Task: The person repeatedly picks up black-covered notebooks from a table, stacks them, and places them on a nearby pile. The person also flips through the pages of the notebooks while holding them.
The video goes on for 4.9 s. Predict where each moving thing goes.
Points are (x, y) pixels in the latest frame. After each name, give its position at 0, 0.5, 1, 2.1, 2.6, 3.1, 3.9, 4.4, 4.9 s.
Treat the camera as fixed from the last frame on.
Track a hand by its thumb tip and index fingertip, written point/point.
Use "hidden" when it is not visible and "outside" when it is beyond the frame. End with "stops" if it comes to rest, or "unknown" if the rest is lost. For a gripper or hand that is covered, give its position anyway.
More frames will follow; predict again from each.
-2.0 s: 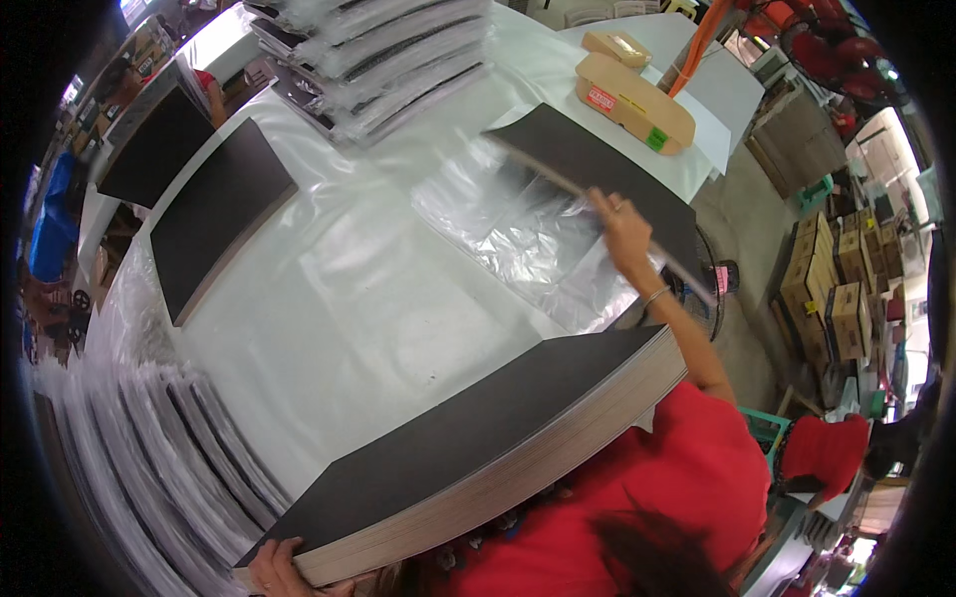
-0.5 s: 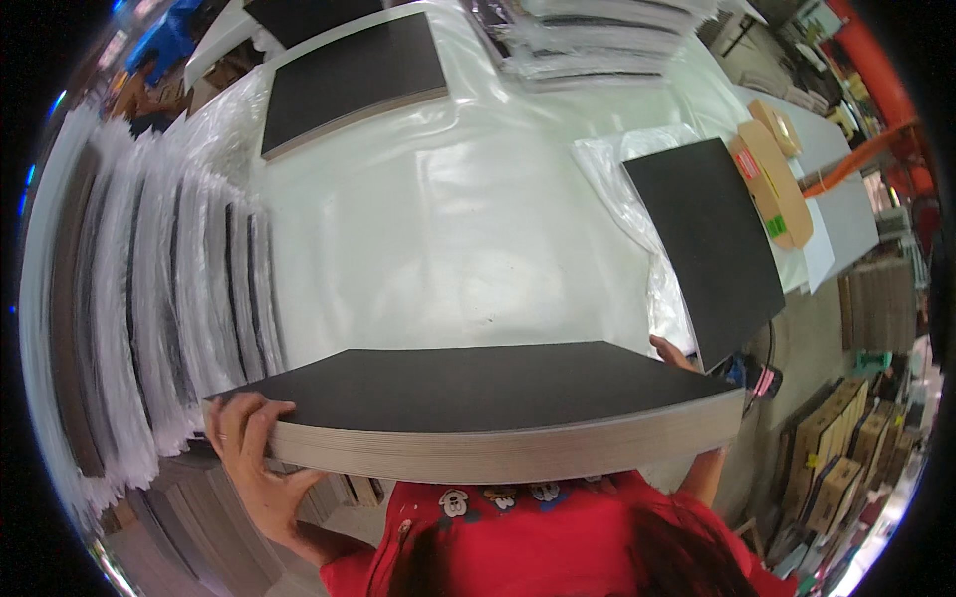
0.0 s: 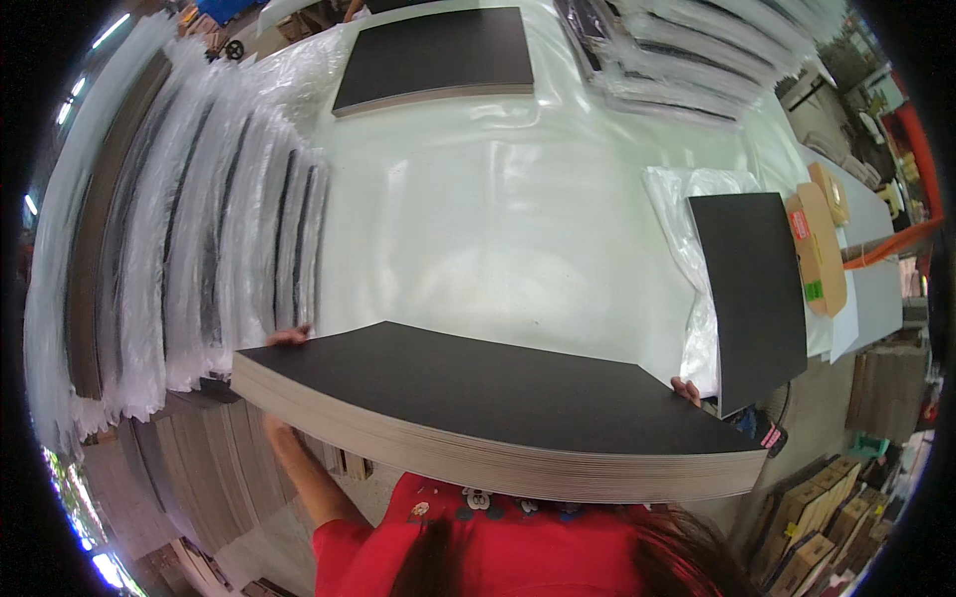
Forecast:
thick stack of black boards: (485, 410) (480, 378) (506, 247) (505, 246) (509, 242) (510, 241) (515, 244) (505, 243) (491, 250)
left hand: (279, 369)/(285, 330) (318, 357)/(329, 316) (382, 236)/(373, 242) (392, 223)/(403, 234) (399, 219)/(396, 231) (396, 234)/(388, 233) (380, 298)/(378, 295) (388, 311)/(380, 309) (376, 316)/(370, 316)
right hand: (690, 384)/(673, 381) (690, 402)/(693, 373) (656, 275)/(666, 252) (630, 243)/(645, 238) (633, 245)/(636, 238) (629, 242)/(637, 249) (626, 240)/(629, 243) (629, 239)/(635, 245) (614, 249)/(615, 244)

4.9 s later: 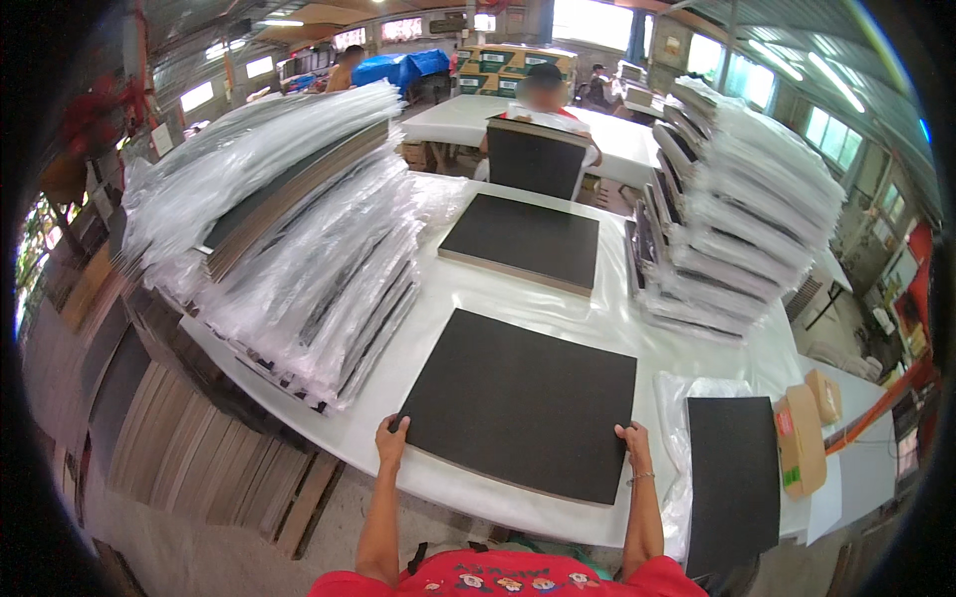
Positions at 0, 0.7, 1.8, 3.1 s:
left hand: (407, 419)/(399, 418) (387, 434)/(384, 429) (388, 446)/(391, 434) (388, 446)/(394, 436)
right hand: (619, 428)/(621, 427) (611, 425)/(615, 430) (583, 533)/(593, 521) outside

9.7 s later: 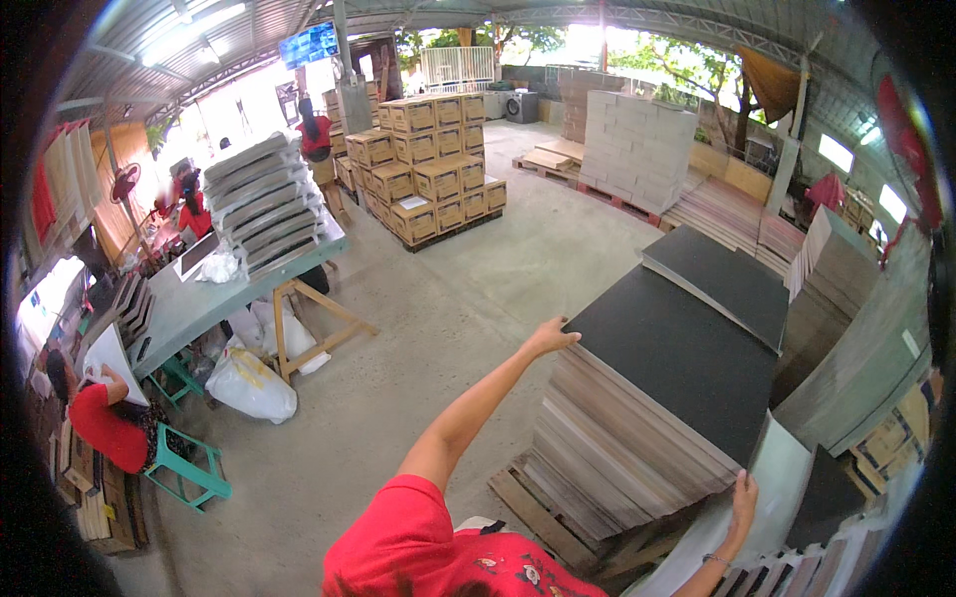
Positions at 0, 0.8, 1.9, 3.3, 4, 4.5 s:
thick stack of black boards: (675, 363) (682, 361) (678, 349) (662, 334) (652, 355) (624, 381)
left hand: (582, 335)/(566, 321) (569, 323)/(555, 328) (578, 288)/(572, 292) (565, 282)/(565, 284) (540, 273)/(546, 276) (561, 273)/(557, 280)
right hand: (742, 471)/(737, 473) (735, 440)/(750, 449) (745, 437)/(749, 442) (738, 436)/(742, 440) (677, 477)/(697, 485) (701, 463)/(696, 465)

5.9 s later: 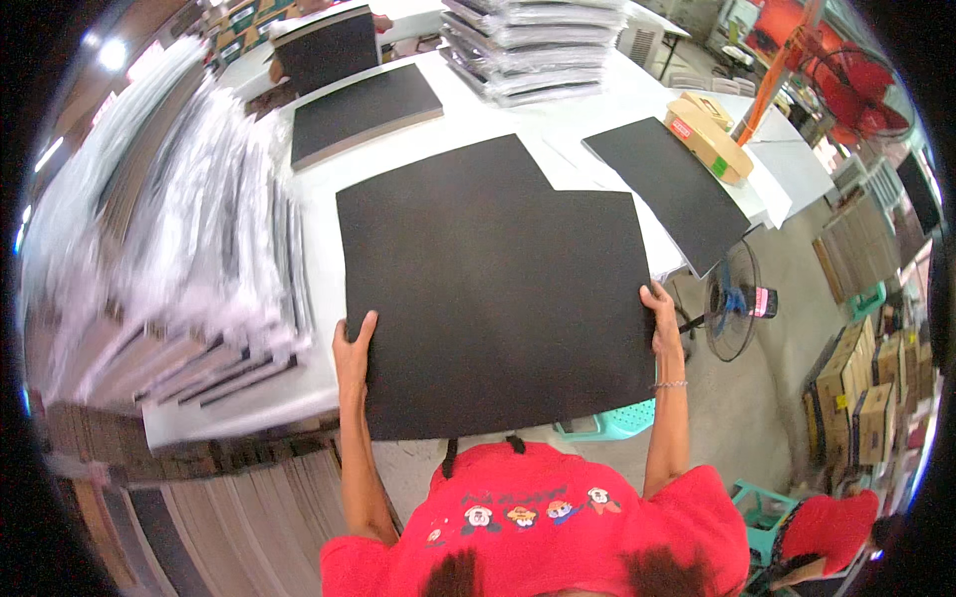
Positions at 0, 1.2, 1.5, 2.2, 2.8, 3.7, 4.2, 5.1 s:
thin stack of black boards: (675, 187) (675, 187) (665, 192) (672, 158) (493, 205) (481, 229) (487, 230) (444, 212)
thick stack of black boards: (505, 313) (485, 283) (485, 283) (485, 283) (485, 283) (484, 270) (485, 266) (435, 208)
left hand: (369, 315)/(344, 320) (565, 152)/(561, 137) (586, 150)/(575, 148) (586, 109)/(573, 108) (374, 259)/(356, 260) (399, 220)/(375, 206) (397, 208)/(373, 221) (308, 304)/(290, 300)
right hand: (639, 286)/(633, 278) (695, 286)/(704, 282) (709, 275)/(704, 279) (738, 231)/(743, 237) (612, 248)/(620, 238) (613, 226)/(608, 233) (606, 225)/(600, 235) (659, 210)/(655, 194)

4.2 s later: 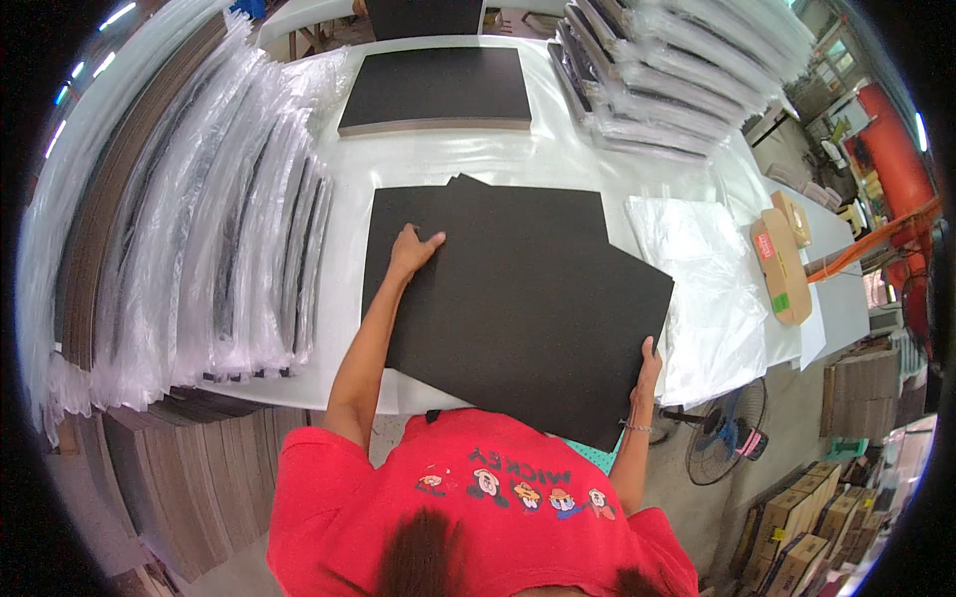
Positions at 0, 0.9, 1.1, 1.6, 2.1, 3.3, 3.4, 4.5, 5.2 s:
thick stack of black boards: (411, 209) (411, 209) (411, 209) (411, 209) (483, 276) (491, 270) (492, 271) (493, 251) (494, 257)
thin stack of black boards: (530, 313) (482, 376) (489, 490) (502, 524) stops
thick stack of black boards: (515, 316) (482, 286) (491, 431) (498, 450) stops
left hand: (444, 234)/(416, 231) (311, 373)/(296, 341) (280, 420)/(300, 405) (356, 377)/(347, 347) (379, 375)/(378, 331) (384, 364)/(381, 320) (384, 364)/(381, 319) (389, 350)/(383, 302) (372, 313)/(382, 321)
right hand: (651, 338)/(640, 337) (707, 375)/(713, 349) (711, 398)/(694, 379) (624, 345)/(625, 315) (609, 369)/(599, 309) (609, 360)/(602, 305) (609, 359)/(602, 305) (618, 338)/(617, 304) (624, 309)/(621, 316)

